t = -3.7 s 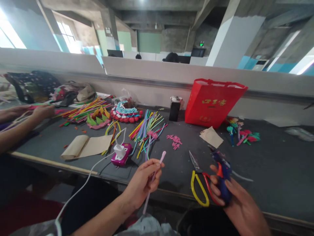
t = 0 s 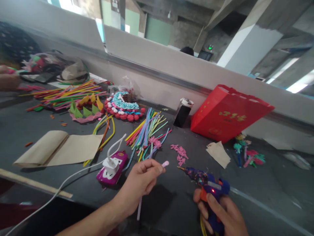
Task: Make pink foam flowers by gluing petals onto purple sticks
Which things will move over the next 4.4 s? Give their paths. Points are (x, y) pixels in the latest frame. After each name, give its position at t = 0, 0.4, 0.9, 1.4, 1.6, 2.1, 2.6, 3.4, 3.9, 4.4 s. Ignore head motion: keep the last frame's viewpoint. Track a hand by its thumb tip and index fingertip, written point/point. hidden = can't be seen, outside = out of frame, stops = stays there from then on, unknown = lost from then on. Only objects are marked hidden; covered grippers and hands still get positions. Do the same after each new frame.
light purple stick: (145, 187) (147, 186) (147, 188) (147, 189) (143, 189) (144, 190) (143, 197) stops
blue hot glue gun: (209, 184) (228, 194) (227, 198) (221, 204) stops
pink foam petal: hidden hidden hidden hidden hidden (192, 153) (178, 170) (169, 169) stops
left hand: (163, 166)/(162, 174) (163, 164)/(164, 170) (163, 168)/(164, 173) (164, 168)/(163, 171) (161, 167)/(161, 171) (162, 169)/(161, 172) (163, 172)/(163, 177) (163, 174)/(162, 179) (163, 176)/(162, 180) (163, 176)/(162, 182)
right hand: (207, 193)/(198, 198) (223, 199)/(222, 203) (223, 202)/(226, 209) (200, 162)/(198, 160) (186, 152)/(187, 150) (191, 154)/(192, 155) (179, 174)/(180, 166) (172, 170)/(171, 169) stops

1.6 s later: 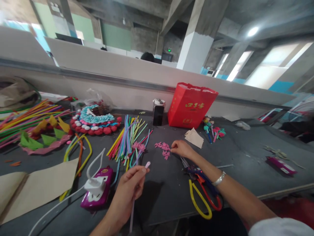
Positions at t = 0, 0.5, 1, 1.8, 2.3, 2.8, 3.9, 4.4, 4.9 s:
light purple stick: (135, 195) (135, 196) (135, 203) (135, 204) (135, 204) (134, 205) (134, 200) (135, 205) (135, 205)
pink foam petal: hidden (173, 147) (162, 165) (154, 168) (154, 168) (154, 168) (156, 170) (152, 167) (148, 164)
left hand: (147, 169)/(149, 172) (148, 170)/(149, 173) (149, 172)/(151, 177) (150, 174)/(150, 179) (150, 176)/(151, 180) (150, 176)/(151, 181) (151, 175)/(152, 182) (149, 175)/(151, 182) (146, 173)/(149, 180)
right hand: (170, 148)/(170, 145) (173, 148)/(174, 148) (162, 168)/(162, 161) (157, 167)/(156, 167) (157, 167)/(156, 167) (157, 167)/(156, 168) (171, 158)/(168, 158) (168, 165)/(166, 170) (161, 176)/(171, 183)

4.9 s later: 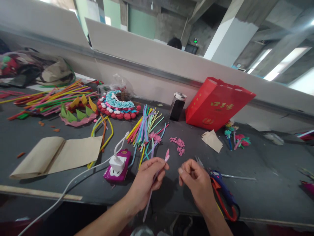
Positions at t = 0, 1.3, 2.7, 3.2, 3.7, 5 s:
blue hot glue gun: (217, 178) (230, 178) (201, 170) (197, 172) (196, 172) (214, 175)
right hand: (179, 168)/(189, 177) (232, 187)/(228, 185) (200, 175)/(196, 163) (197, 176)/(195, 163) (196, 175)/(195, 166) (211, 171)/(207, 179)

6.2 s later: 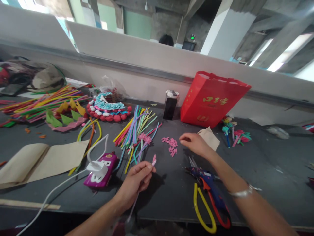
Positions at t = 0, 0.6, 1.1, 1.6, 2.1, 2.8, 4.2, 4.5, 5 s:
light purple stick: (140, 190) (139, 190) (153, 197) (157, 193) (157, 193) (157, 193) (157, 194) (157, 194) (154, 183)
pink foam petal: (155, 158) (154, 158) (173, 161) (178, 162) (179, 164) (179, 164) (176, 160) (175, 159) (164, 150)
pink foam petal: hidden (171, 131) (180, 168) (180, 166) (179, 166) (179, 167) (179, 164) (179, 162) (167, 152)
left hand: (152, 165)/(154, 172) (152, 165)/(153, 172) (170, 167)/(170, 176) (175, 166)/(174, 176) (175, 169)/(173, 177) (174, 169)/(173, 178) (173, 167)/(173, 176) (173, 167)/(173, 175) (165, 158)/(164, 164)
right hand: (182, 141)/(180, 143) (175, 132)/(173, 134) (188, 170)/(185, 162) (187, 166)/(188, 160) (186, 167)/(185, 161) (186, 167)/(184, 156) (185, 167)/(182, 161) (185, 168)/(183, 162) (195, 161)/(193, 161)

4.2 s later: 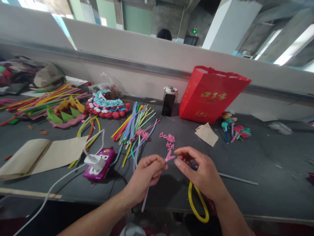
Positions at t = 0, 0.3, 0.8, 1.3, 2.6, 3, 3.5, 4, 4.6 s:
light purple stick: (150, 185) (150, 185) (147, 175) (144, 176) (146, 181) (151, 183) stops
blue hot glue gun: (194, 166) (194, 166) (194, 166) (194, 166) (200, 163) (199, 166) stops
pink foam petal: (169, 154) (168, 153) (158, 145) (155, 143) (162, 148) (167, 152) (168, 153) stops
pink foam petal: (172, 158) (172, 156) (161, 146) (157, 145) (163, 150) (168, 154) stops
left hand: (165, 161)/(166, 169) (166, 160)/(166, 168) (158, 152)/(158, 157) (154, 151)/(155, 156) (159, 157)/(158, 162) (164, 159)/(163, 166) (166, 160)/(164, 167) stops
right hand: (177, 160)/(175, 154) (177, 161)/(175, 156) (188, 155)/(186, 155) (214, 182)/(215, 181) (198, 170)/(193, 164) (198, 176)/(194, 172) (197, 177)/(194, 175) (197, 177)/(196, 170) (198, 176)/(195, 173)

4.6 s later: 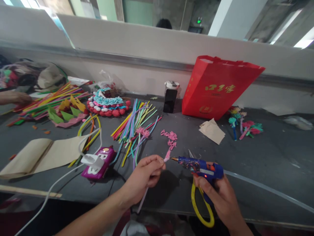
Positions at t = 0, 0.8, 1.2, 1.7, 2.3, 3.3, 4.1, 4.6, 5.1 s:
light purple stick: (149, 186) (147, 187) (146, 186) (140, 181) (146, 190) (155, 193) (154, 193) (151, 191) (150, 178)
blue hot glue gun: (202, 170) (212, 180) (208, 182) stops
pink foam petal: (168, 154) (162, 149) (161, 148) (155, 143) (163, 148) (173, 156) (172, 157) (167, 150) (161, 148)
pink foam petal: (168, 156) (163, 152) (161, 150) (156, 145) (164, 151) (174, 159) (173, 158) (169, 152) (165, 147)
pink foam petal: hidden hidden hidden hidden hidden (176, 161) (174, 160) (170, 154) (168, 150)
left hand: (165, 161)/(162, 169) (159, 160)/(157, 165) (158, 158)/(156, 164) (151, 152)/(151, 160) (160, 159)/(161, 166) (171, 166)/(170, 176) (172, 168)/(170, 176) (164, 160)/(166, 169) (161, 156)/(164, 165)
right hand: (200, 178)/(198, 174) (209, 172)/(211, 182) (197, 147)/(197, 152) (160, 128)/(162, 126) (186, 143)/(183, 140) (178, 160)/(177, 162) (178, 159)/(176, 161) (182, 158)/(180, 155) (180, 160)/(178, 159)

